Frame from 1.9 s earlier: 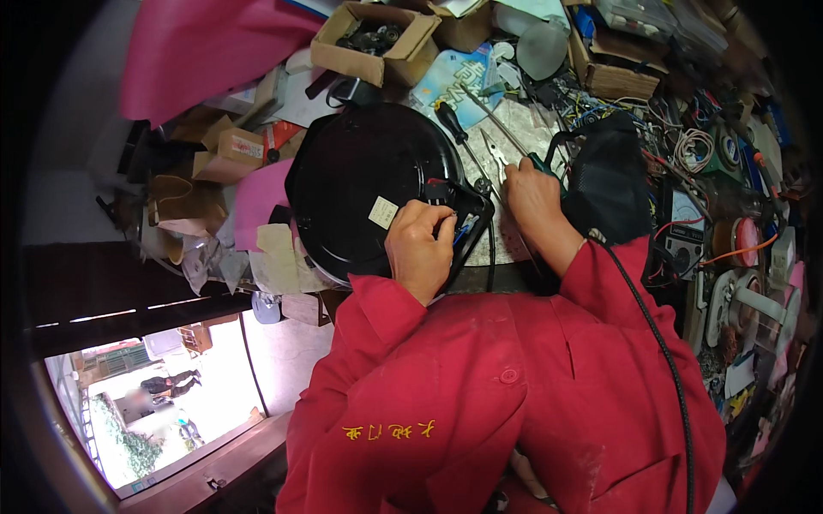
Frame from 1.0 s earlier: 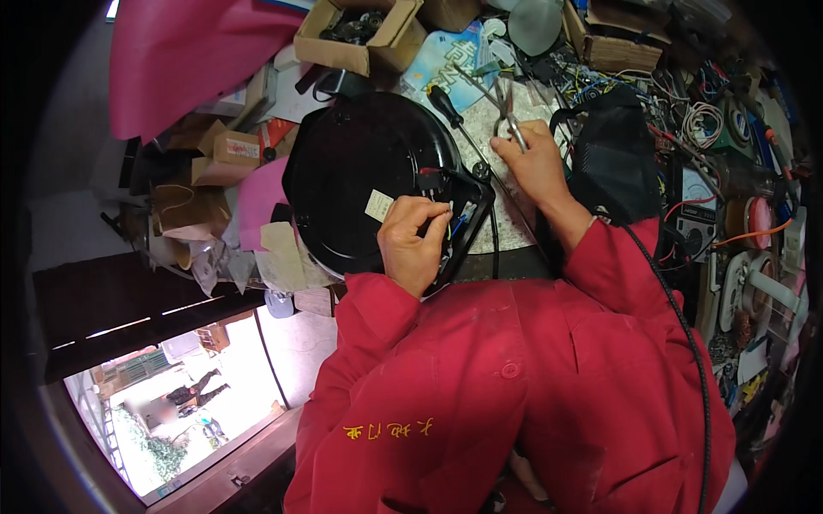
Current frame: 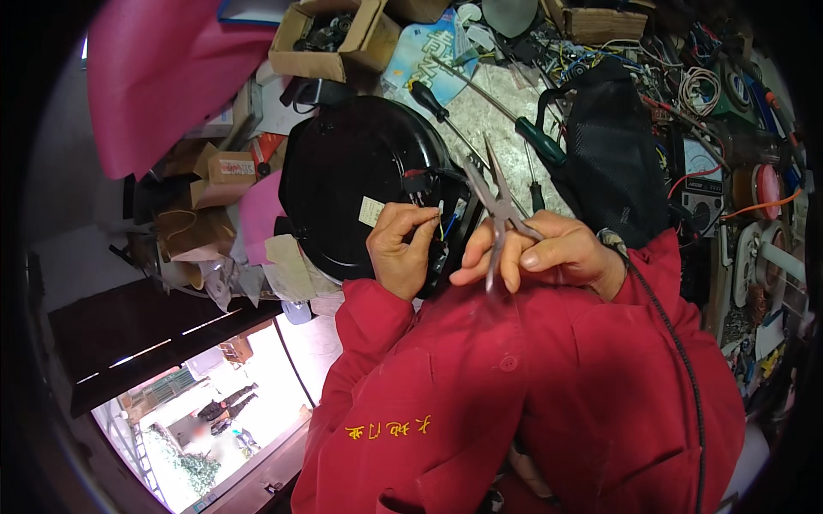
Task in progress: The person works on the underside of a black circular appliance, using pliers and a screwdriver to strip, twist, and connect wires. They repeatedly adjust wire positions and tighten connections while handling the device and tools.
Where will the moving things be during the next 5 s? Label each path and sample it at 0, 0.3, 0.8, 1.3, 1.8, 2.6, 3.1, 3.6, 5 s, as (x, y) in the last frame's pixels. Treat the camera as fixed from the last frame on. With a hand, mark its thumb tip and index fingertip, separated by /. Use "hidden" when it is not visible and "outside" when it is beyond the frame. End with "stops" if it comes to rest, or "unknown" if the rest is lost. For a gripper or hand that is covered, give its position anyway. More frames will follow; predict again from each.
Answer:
metal needle-nose pliers: (502, 211) (506, 264) (490, 210) (491, 216) (490, 222) (491, 223) (490, 220) (490, 218) (484, 214)
right hand: (530, 268)/(506, 291) (534, 295)/(522, 314) (524, 227)/(528, 220) (520, 231)/(525, 225) (523, 242)/(531, 232) (524, 243)/(537, 234) (525, 237)/(538, 229) (525, 235)/(536, 225) (514, 228)/(519, 215)

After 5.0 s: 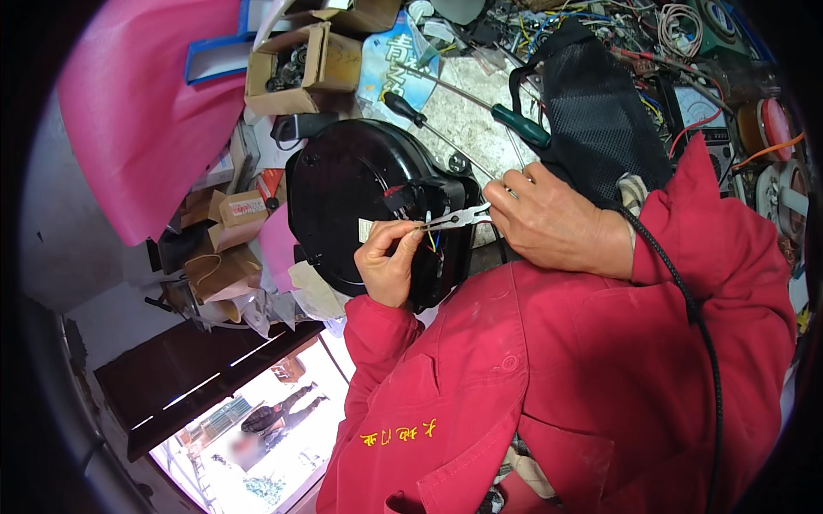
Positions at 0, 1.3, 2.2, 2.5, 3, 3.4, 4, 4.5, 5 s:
metal needle-nose pliers: (471, 216) (473, 220) (476, 216) (476, 217) (480, 216) (480, 201) (458, 136) hidden hidden
yellow wire with terminal: (430, 235) (431, 236) (434, 233) (434, 232) (436, 232) (440, 229) (441, 215) (439, 210) (437, 218)
left hand: (419, 232)/(417, 226) (426, 232)/(421, 227) (429, 234)/(425, 231) (430, 232)/(427, 229) (433, 231)/(430, 231) (434, 228)/(432, 227) (435, 214)/(433, 212) (433, 211)/(431, 208) (417, 204)/(409, 206)
right hand: (507, 223)/(510, 208) (511, 228)/(513, 211) (509, 222)/(515, 209) (512, 223)/(518, 209) (514, 217)/(521, 204) (526, 207)/(527, 196) (477, 129)/(476, 121) (446, 204)/(442, 198) (445, 192)/(438, 186)

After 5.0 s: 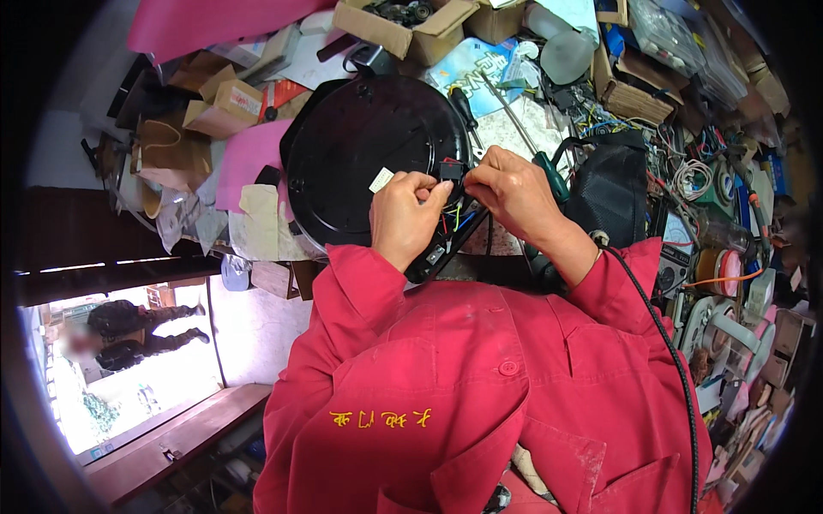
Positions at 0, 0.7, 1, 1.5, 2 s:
black and red rocker switch: (450, 168) (456, 172) (464, 173) (473, 192) (483, 219)
left hand: (443, 188)/(430, 186) (450, 190)/(440, 181) (441, 187)/(442, 177) (451, 197)/(453, 204) (460, 214)/(462, 211)
right hand: (475, 190)/(475, 183) (473, 177)/(474, 153) (463, 183)/(461, 159) (479, 204)/(466, 179) (499, 236)/(487, 213)

